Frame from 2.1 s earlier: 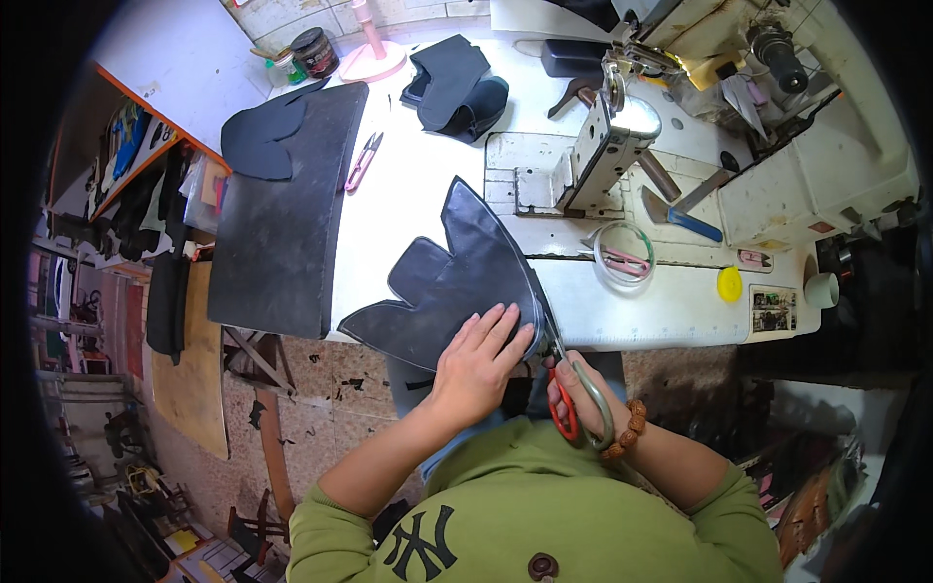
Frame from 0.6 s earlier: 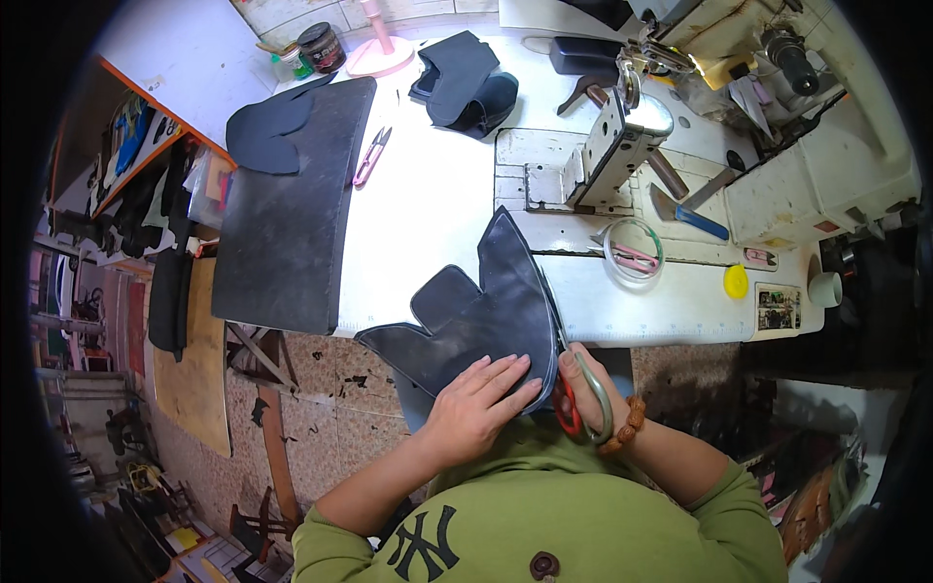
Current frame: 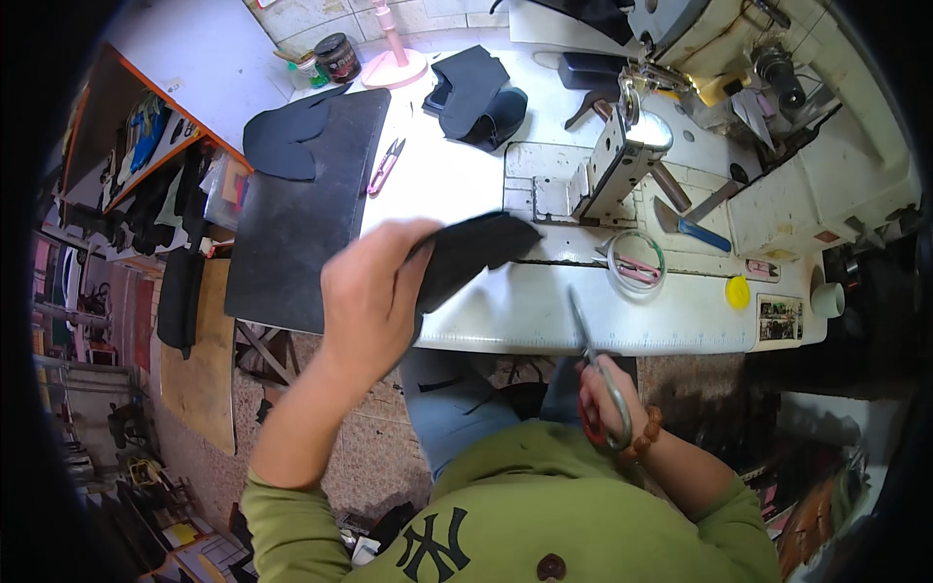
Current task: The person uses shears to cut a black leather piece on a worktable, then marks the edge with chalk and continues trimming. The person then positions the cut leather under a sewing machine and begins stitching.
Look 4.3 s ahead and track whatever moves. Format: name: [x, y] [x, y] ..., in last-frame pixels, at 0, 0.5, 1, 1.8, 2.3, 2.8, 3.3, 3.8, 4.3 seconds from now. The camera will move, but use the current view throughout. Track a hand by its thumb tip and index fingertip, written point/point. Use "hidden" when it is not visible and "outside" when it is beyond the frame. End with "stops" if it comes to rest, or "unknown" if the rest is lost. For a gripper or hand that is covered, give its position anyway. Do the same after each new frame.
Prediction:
black leather shoe upper: [455, 257] [414, 293] [427, 301] [430, 246] [432, 248] [431, 248] [432, 250] [434, 254] [438, 260]
large shears with red and grey handles: [593, 364] [626, 377] [610, 371] [607, 378] [571, 379] [560, 371] stops
left hand: [420, 247]/[431, 227] [353, 253]/[373, 219] [466, 254]/[448, 237] [456, 266]/[434, 221] [511, 349]/[505, 309] [515, 332]/[516, 317] [515, 336]/[517, 325] [513, 344]/[514, 335] [494, 349]/[499, 328]
right hand: [583, 366]/[575, 375] [622, 386]/[612, 384] [607, 388]/[596, 379] [599, 398]/[592, 388] [569, 408]/[572, 393] [550, 390]/[555, 384] [551, 387]/[553, 383] [546, 376]/[545, 380] [553, 388]/[557, 389]

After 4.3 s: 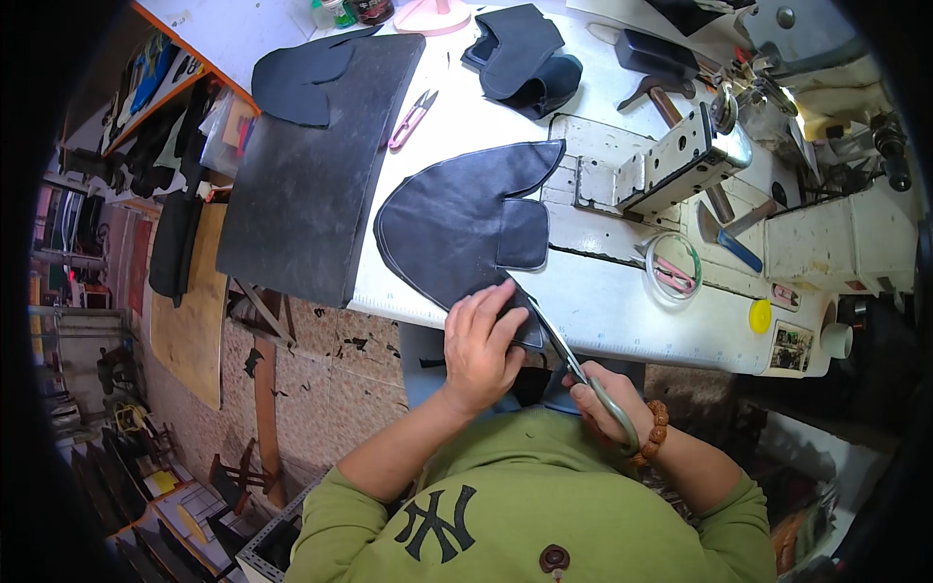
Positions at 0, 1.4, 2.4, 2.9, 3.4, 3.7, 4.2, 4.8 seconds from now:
black leather shoe upper: [462, 233] [472, 238] [474, 234] [459, 216] [478, 215] [486, 244] stops
large shears with red and grey handles: [573, 364] [566, 354] [598, 381] [621, 386] [588, 370] [584, 377] [580, 362] [584, 363]
left hand: [512, 339]/[521, 319] [495, 352]/[514, 332] [492, 345]/[504, 331] [387, 290]/[398, 293] [482, 187]/[454, 143] [535, 217]/[512, 157] [547, 251]/[546, 199] [524, 245]/[543, 201]
right hand: [568, 389]/[569, 387] [554, 368]/[566, 374] [600, 394]/[589, 402] [620, 410]/[605, 390] [585, 395]/[578, 382] [585, 401]/[575, 391] [581, 385]/[576, 380] [570, 388]/[581, 375]

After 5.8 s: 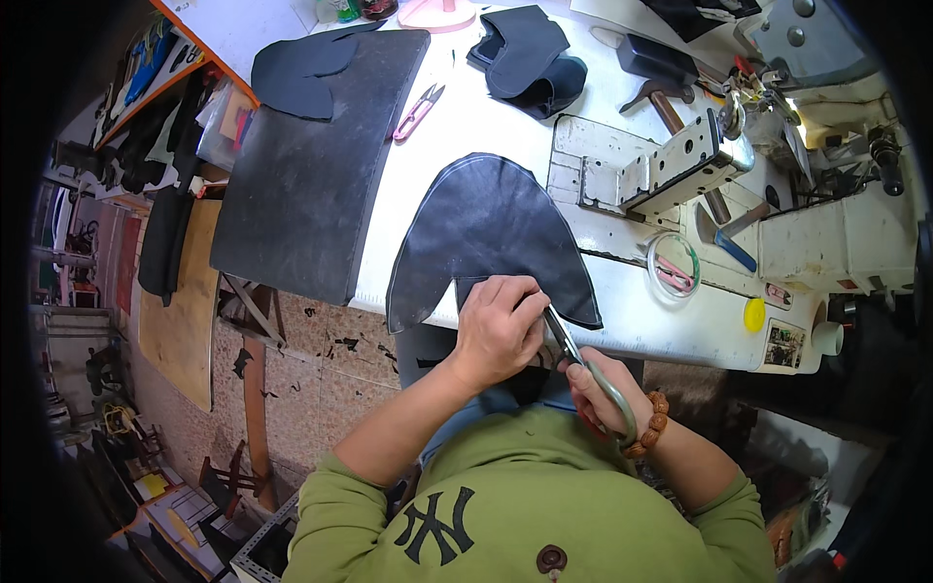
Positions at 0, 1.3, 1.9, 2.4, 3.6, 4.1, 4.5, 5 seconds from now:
black leather shoe upper: [488, 236] [491, 240] [489, 241] [487, 236] [486, 237] [494, 232] [520, 227] [504, 246]
large shears with red and grey handles: [576, 357] [593, 379] [628, 393] [690, 355] [735, 207] [736, 218] stops
left hand: [535, 316]/[541, 302] [504, 327]/[490, 329] [547, 346]/[570, 291] [552, 338]/[557, 272] [455, 192]/[445, 164] [490, 183]/[484, 170] [444, 236]/[471, 219] [518, 224]/[539, 190]
right hand: [568, 365]/[563, 376] [581, 410]/[589, 393] [613, 419]/[622, 394] [672, 373]/[679, 352] [733, 222]/[749, 198] [721, 248]/[738, 223] [650, 262]/[643, 242] [583, 307]/[599, 279]

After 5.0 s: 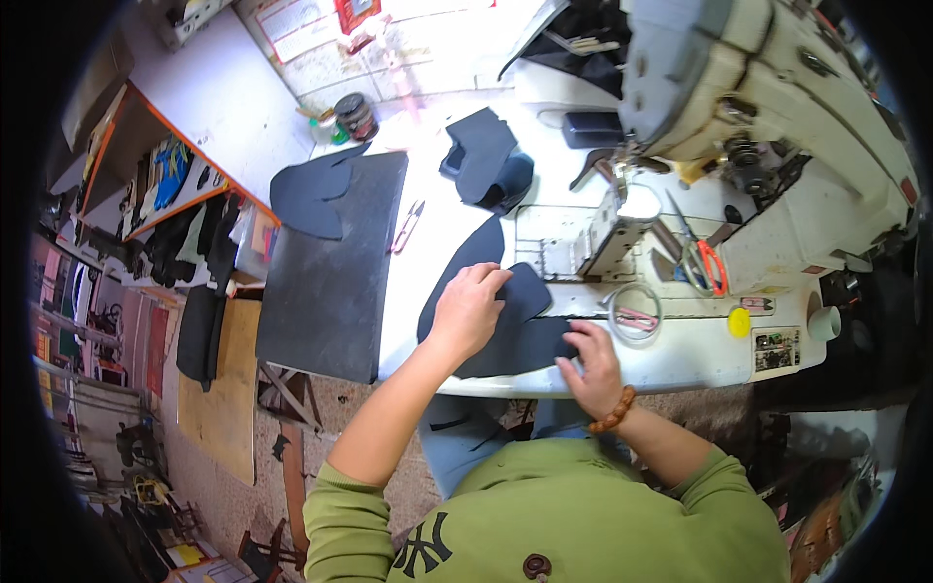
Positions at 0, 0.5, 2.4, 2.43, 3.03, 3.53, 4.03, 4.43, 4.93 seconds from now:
black leather shoe upper: [488, 324] [476, 339] [538, 323] [541, 319] [597, 251] [613, 248] [594, 254] [616, 237] [614, 245]
left hand: [497, 305]/[508, 274] [492, 310]/[495, 285] [480, 306]/[512, 278] [478, 305]/[506, 276] [528, 202]/[526, 206] [569, 194]/[568, 195] [610, 255]/[585, 239] [610, 232]/[609, 235] [602, 235]/[603, 223]
right hand: [562, 361]/[570, 336] [615, 405]/[624, 385] [587, 305]/[594, 302] [597, 300]/[603, 298] [670, 206]/[658, 198] [691, 206]/[687, 192] [615, 217]/[631, 207] [619, 282]/[615, 270] unknown

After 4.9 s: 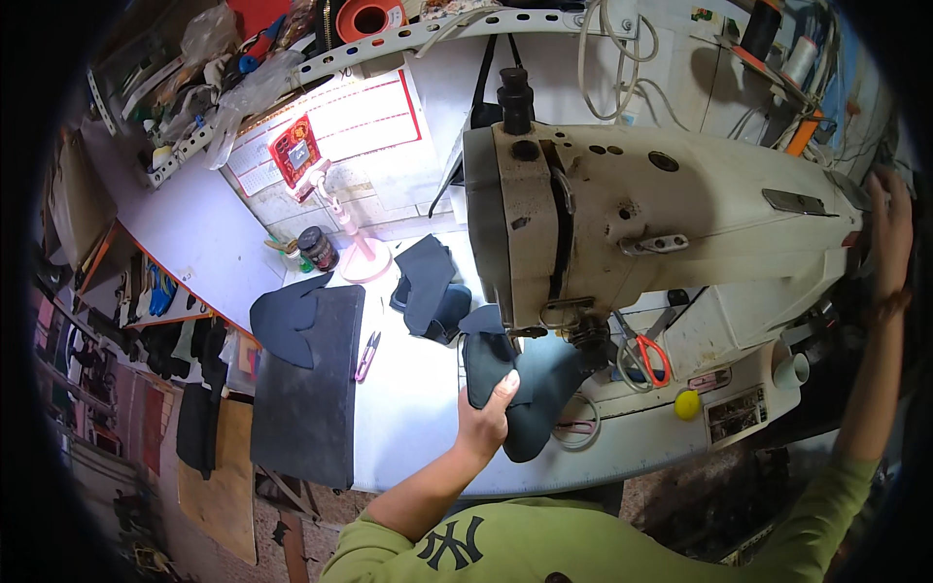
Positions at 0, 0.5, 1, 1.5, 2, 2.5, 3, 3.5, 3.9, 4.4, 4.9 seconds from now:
black leather shoe upper: [525, 379] [527, 383] [522, 390] [522, 389] [524, 391] [524, 387] [523, 385] [521, 386] [522, 391] [501, 397] [509, 411]
left hand: [511, 373]/[516, 358] [522, 391]/[524, 386] [515, 388]/[522, 381] [511, 384]/[518, 376] [512, 384]/[517, 370] [509, 381]/[511, 364] [510, 379]/[513, 362] [511, 382]/[518, 369] [510, 388]/[512, 366] [485, 405]/[493, 385] [488, 423]/[492, 399]
right hand: [868, 184]/[873, 175] [859, 182]/[857, 179] [875, 195]/[870, 180] [881, 238]/[883, 225] [839, 339]/[861, 318] [777, 353]/[803, 322] [787, 350]/[817, 323] [881, 216]/[879, 206] [882, 211]/[879, 194] [877, 205]/[874, 194] [880, 223]/[874, 214]

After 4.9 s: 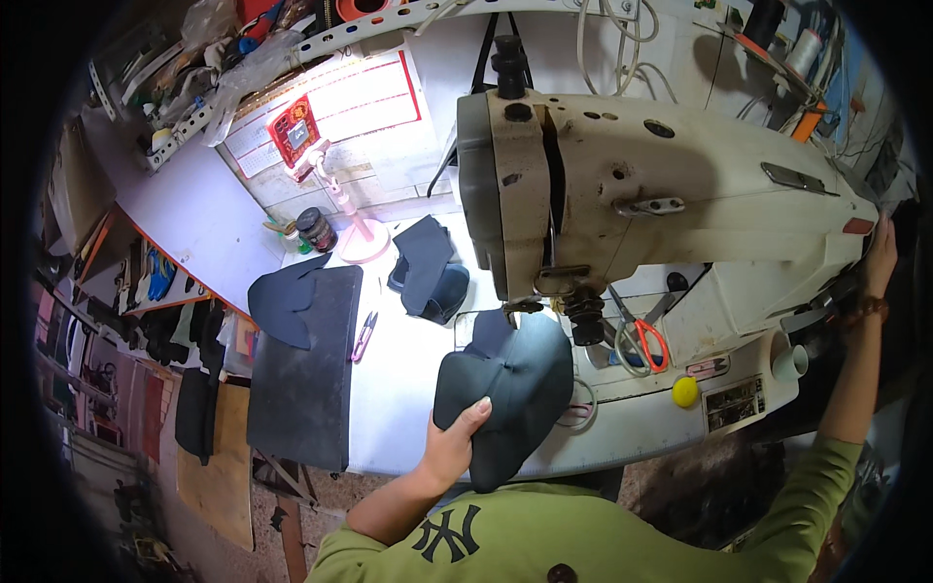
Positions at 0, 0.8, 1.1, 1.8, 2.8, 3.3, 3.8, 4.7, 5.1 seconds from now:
black leather shoe upper: [504, 391] [464, 412] [436, 426] [428, 432] [432, 429] [439, 426] [457, 418] [455, 419] [371, 409]
left hand: [483, 403]/[488, 379] [444, 426]/[451, 402] [426, 436]/[432, 418] [421, 428]/[432, 415] [425, 420]/[437, 418] [413, 425]/[424, 422] [438, 414]/[452, 422] [424, 428]/[427, 435] [336, 391]/[353, 379]
right hand: [882, 218]/[876, 209] [875, 233]/[868, 226] [825, 288]/[841, 259] [506, 395]/[504, 393] [472, 413]/[478, 416] [519, 404]/[524, 402] [487, 460]/[481, 464] [493, 445]/[522, 439] [533, 436]/[560, 425]

